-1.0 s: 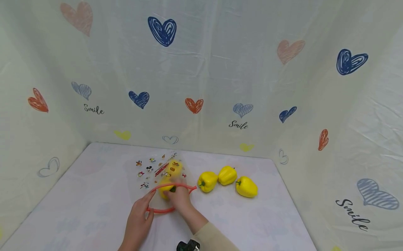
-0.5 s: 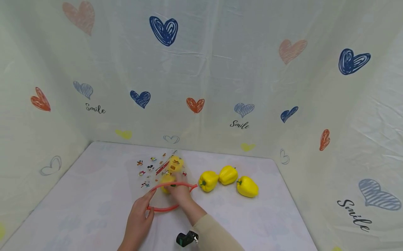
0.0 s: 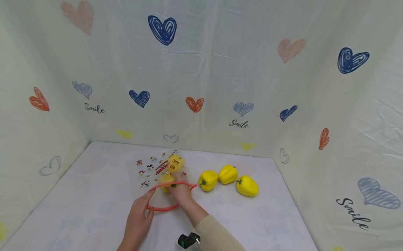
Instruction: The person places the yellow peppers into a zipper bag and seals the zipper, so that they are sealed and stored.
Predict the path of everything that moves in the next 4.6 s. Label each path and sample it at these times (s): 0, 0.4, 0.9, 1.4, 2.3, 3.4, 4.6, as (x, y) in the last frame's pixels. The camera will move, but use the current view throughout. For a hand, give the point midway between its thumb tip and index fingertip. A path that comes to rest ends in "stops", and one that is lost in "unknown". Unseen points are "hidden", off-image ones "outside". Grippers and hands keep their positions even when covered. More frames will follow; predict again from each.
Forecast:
right hand: (164, 183) (163, 189) (171, 196) (186, 194) (206, 185) (208, 180) (212, 182)

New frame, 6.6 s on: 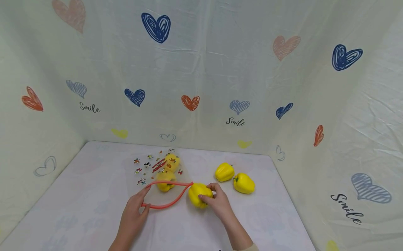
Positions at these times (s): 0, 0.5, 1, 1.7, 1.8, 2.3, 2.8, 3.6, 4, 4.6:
yellow bell pepper: (200, 195) (196, 203) (185, 204) (171, 202) (170, 202) (169, 199) (167, 197) (162, 195) (161, 192) (160, 186)
right hand: (201, 193) (196, 199) (185, 200) (169, 199) (168, 198) (167, 197) (164, 196) (159, 193) (157, 191) (157, 184)

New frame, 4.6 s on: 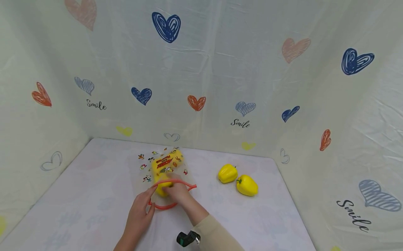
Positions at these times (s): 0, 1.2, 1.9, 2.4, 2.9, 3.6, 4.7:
yellow bell pepper: (164, 185) hidden (166, 178) stops

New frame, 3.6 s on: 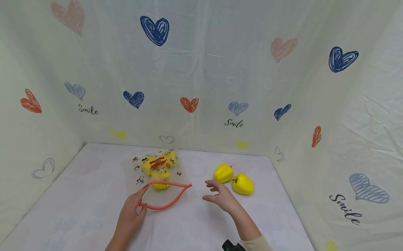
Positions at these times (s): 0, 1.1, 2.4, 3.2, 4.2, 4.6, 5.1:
yellow bell pepper: (243, 185) (242, 184) (242, 184) (237, 189) (215, 197) (204, 200) (190, 202)
right hand: (201, 192) (239, 184) (240, 183) (235, 187) (211, 198) (200, 200) (187, 202)

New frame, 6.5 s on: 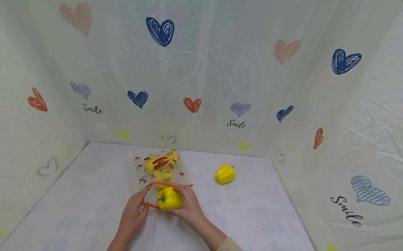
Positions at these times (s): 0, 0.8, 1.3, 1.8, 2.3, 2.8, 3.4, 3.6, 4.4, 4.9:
yellow bell pepper: (169, 199) (166, 200) (164, 198) (165, 196) (165, 192) (165, 189) (166, 184) stops
right hand: (166, 201) (163, 202) (160, 200) (159, 194) (159, 191) (160, 187) (162, 183) (162, 182) (163, 190) (166, 196)

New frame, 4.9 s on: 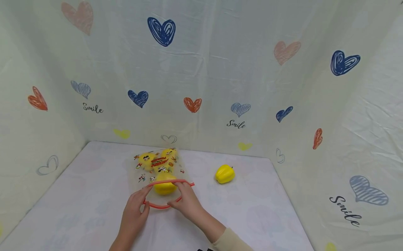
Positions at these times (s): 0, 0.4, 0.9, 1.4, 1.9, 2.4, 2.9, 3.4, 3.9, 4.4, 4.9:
yellow bell pepper: (225, 174) (225, 174) (225, 174) (225, 174) (225, 174) (225, 174) (224, 173) (224, 173) (216, 178) (208, 189) (200, 198)
right hand: (166, 195) (174, 195) (193, 190) (213, 182) (224, 178) (224, 175) (223, 175) (222, 176) (215, 180) (206, 190) (198, 199)

